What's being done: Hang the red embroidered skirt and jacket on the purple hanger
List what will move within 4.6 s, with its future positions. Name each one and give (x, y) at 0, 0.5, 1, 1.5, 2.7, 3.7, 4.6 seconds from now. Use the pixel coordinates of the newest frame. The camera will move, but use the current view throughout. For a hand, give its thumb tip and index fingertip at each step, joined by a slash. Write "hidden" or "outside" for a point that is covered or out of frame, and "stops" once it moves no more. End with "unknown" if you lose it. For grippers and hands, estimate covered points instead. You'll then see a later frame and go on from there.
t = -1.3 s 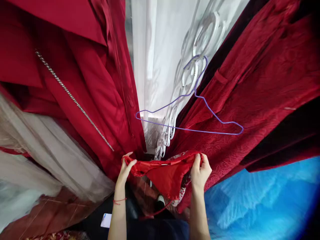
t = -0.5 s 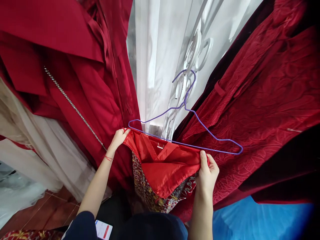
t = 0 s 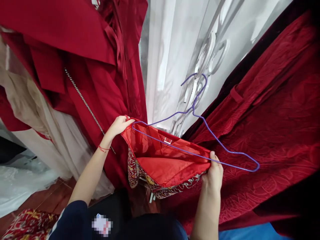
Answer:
red embroidered skirt: (165, 167) (177, 169) (184, 180) (195, 190) (192, 179) (188, 185) (163, 164)
purple wire hanger: (191, 127) (198, 126) (208, 123) (198, 130) (193, 116) (188, 125) (187, 120)
left hand: (135, 119)/(128, 125) (153, 119)/(150, 116) (171, 139)/(164, 137) (160, 133)/(151, 132) (156, 132)/(145, 134) (154, 133)/(143, 136) (138, 130)/(131, 114)
right hand: (210, 149)/(208, 154) (232, 157)/(230, 161) (245, 163)/(246, 164) (289, 177)/(288, 176) (306, 129)/outside (228, 125)/(218, 117) (201, 130)/(203, 139)

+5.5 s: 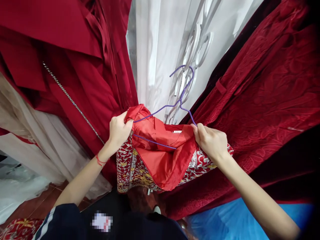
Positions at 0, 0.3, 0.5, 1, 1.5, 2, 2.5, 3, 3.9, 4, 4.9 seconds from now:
red embroidered skirt: (162, 157) (167, 158) (169, 156) (161, 152) (164, 158) (159, 157) (161, 158) (165, 156) (166, 156) (167, 155) (153, 152)
purple wire hanger: (178, 115) (180, 114) (182, 113) (179, 113) (181, 113) (178, 112) (178, 112) (181, 107) (179, 107) (180, 108) (176, 106)
left hand: (130, 118)/(132, 120) (148, 134)/(151, 135) (135, 132)/(138, 131) (115, 126)/(113, 123) (126, 133)/(124, 127) (124, 122)/(125, 117) (125, 125)/(124, 120) (121, 129)/(124, 123) (132, 132)/(120, 122) (130, 128)/(127, 124) (106, 112)/(106, 115)
right hand: (191, 126)/(198, 135) (195, 126)/(201, 135) (198, 124)/(203, 133) (193, 125)/(196, 132) (194, 125)/(197, 128) (192, 156)/(188, 135) (182, 141)/(178, 141) (178, 119)/(186, 126) (180, 121)/(191, 128) (180, 122)/(190, 128) (178, 124)/(179, 127)

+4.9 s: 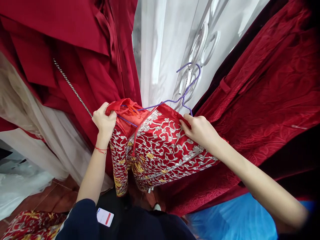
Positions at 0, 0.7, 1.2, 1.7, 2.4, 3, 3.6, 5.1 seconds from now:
red embroidered skirt: (158, 148) (165, 150) (169, 149) (168, 150) (166, 152) (169, 152) (172, 151) (167, 152)
left hand: (112, 109)/(112, 112) (129, 123)/(129, 122) (130, 117)/(126, 107) unknown
right hand: (182, 121)/(183, 124) (182, 119)/(195, 126) (184, 114)/(195, 121) (184, 115)/(186, 107) (183, 100)/(189, 108) (179, 100)/(190, 105) (179, 99)/(189, 104) (168, 114)/(167, 116)

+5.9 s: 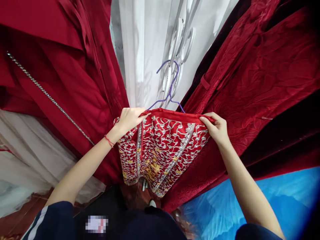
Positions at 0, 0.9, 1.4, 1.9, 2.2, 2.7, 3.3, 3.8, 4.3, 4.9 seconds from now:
left hand: (149, 113)/(143, 115) (152, 116)/(146, 117) (152, 115)/(147, 117) (152, 115)/(146, 117) (153, 115)/(146, 117) (152, 115)/(145, 117) (147, 112)/(142, 108) (134, 159)/(133, 159) (136, 155)/(137, 154) (134, 152)/(133, 152)
right hand: (203, 116)/(202, 117) (135, 149)/(137, 154) (135, 150)/(135, 153) (134, 151)/(135, 153) (135, 152)/(135, 154) (135, 152)/(135, 154) (136, 154)/(135, 155) (134, 155)/(134, 157) (135, 147)/(135, 152) (134, 148)/(133, 150)

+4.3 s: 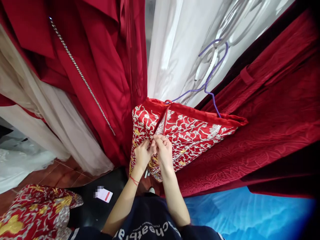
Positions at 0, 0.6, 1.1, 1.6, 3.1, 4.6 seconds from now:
red embroidered skirt: (178, 137) (173, 140) (169, 139) (165, 144) (183, 143) (179, 141)
left hand: (151, 143)/(151, 143) (150, 141)/(149, 140) (154, 143)/(154, 144) (154, 141)/(151, 144) (164, 105)/(163, 108) (158, 124)/(153, 122)
right hand: (155, 135)/(154, 140) (154, 136)/(152, 137) (159, 131)/(157, 135) (165, 118)/(163, 123) (160, 121)/(157, 120) (164, 117)/(161, 120)

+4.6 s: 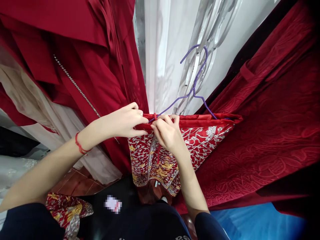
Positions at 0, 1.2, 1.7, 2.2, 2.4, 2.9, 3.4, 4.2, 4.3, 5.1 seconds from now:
red embroidered skirt: (170, 150) (169, 141) (168, 143) (165, 145) (162, 146) (159, 150) (168, 144) (174, 142) (173, 142) (171, 146)
left hand: (148, 134)/(144, 132) (157, 122)/(157, 118) (148, 138)/(150, 136) (144, 144)/(150, 141) (152, 144)/(153, 139) (150, 143)/(150, 140) (155, 145)/(152, 146) (160, 149)/(156, 150) (159, 150)/(156, 150) (146, 148)/(150, 146)
right hand: (153, 127)/(152, 130) (161, 149)/(160, 147) (154, 139)/(154, 140) (148, 150)/(145, 147) (144, 160)/(140, 161) (158, 141)/(160, 141) (167, 138)/(164, 148) (155, 137)/(162, 143) (156, 138)/(163, 143) (161, 146)/(161, 155)

